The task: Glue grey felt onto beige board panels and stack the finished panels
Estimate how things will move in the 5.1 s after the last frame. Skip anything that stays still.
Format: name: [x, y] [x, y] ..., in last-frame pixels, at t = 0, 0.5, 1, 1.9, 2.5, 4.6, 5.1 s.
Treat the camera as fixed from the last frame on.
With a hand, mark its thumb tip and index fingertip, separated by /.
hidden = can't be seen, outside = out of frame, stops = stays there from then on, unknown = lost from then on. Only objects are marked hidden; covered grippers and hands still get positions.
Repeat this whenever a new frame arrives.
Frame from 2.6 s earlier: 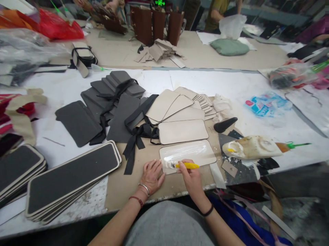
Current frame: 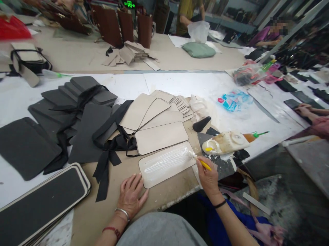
yellow-handled glue brush: [201, 162] [194, 160] [180, 163] [154, 192] [202, 169] hidden hidden
grey felt piece: [90, 133] [90, 133] [90, 133] [90, 133] [90, 133] [90, 133] [92, 127]
left hand: [146, 189]/[145, 180] [145, 189]/[145, 179] [146, 188]/[146, 178] [146, 190]/[145, 180] [145, 190]/[145, 180] [137, 183]/[140, 179] [88, 146]/[73, 141]
right hand: [198, 161]/[197, 158] [192, 161]/[190, 156] [179, 162]/[175, 159] [152, 192]/[145, 191] [200, 169]/[198, 165] unknown

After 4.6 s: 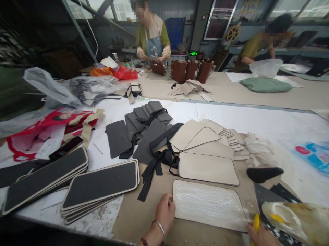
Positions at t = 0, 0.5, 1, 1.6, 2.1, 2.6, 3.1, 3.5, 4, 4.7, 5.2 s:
yellow-handled glue brush: hidden hidden [245, 213] outside outside [252, 237] [247, 232] [247, 232] [249, 231] [243, 226] [244, 226]
grey felt piece: [150, 140] [152, 137] [161, 120] [203, 224] [198, 227] [203, 207] stops
left hand: [172, 205]/[175, 202] [146, 151]/[140, 143] [141, 133]/[143, 131] [181, 220]/[178, 220] [170, 213]/[166, 213] [176, 189]/[173, 193] [176, 189]/[173, 193] [175, 189]/[173, 192] stops

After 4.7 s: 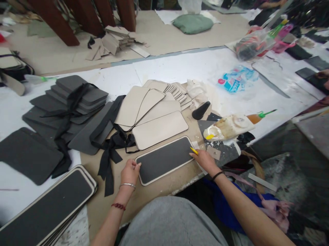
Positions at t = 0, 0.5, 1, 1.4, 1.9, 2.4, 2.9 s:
yellow-handled glue brush: [196, 153] [196, 153] [197, 153] [196, 153] [196, 154] [196, 153] [190, 150]
left hand: [140, 164]/[136, 166] [139, 164]/[137, 165] [139, 164]/[143, 159] [154, 167]/[151, 158] [159, 170]/[154, 156] [161, 172]/[160, 156] [161, 172]/[160, 156]
right hand: [192, 154]/[195, 155] [192, 153]/[195, 154] [192, 153]/[195, 155] [192, 153]/[194, 155] [192, 153]/[195, 156] [192, 153]/[195, 156] [185, 149]/[188, 152]

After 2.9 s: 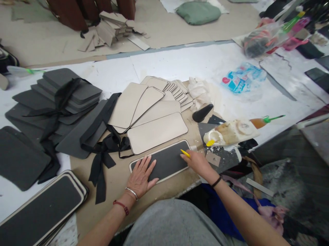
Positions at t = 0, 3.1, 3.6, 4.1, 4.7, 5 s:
yellow-handled glue brush: [188, 156] [196, 152] [141, 169] [91, 178] [144, 177] [158, 174]
beige board panel: [162, 163] [161, 170] [71, 223] [32, 242] outside outside
grey felt piece: [162, 163] [161, 170] [73, 222] [33, 241] outside outside
left hand: [156, 178]/[156, 161] [132, 176]/[132, 181] outside/[23, 243] unknown
right hand: [183, 155]/[186, 158] [188, 154]/[195, 156] [125, 175]/[140, 171] [82, 183]/[89, 188] [124, 179]/[126, 178] [137, 182]/[136, 180]

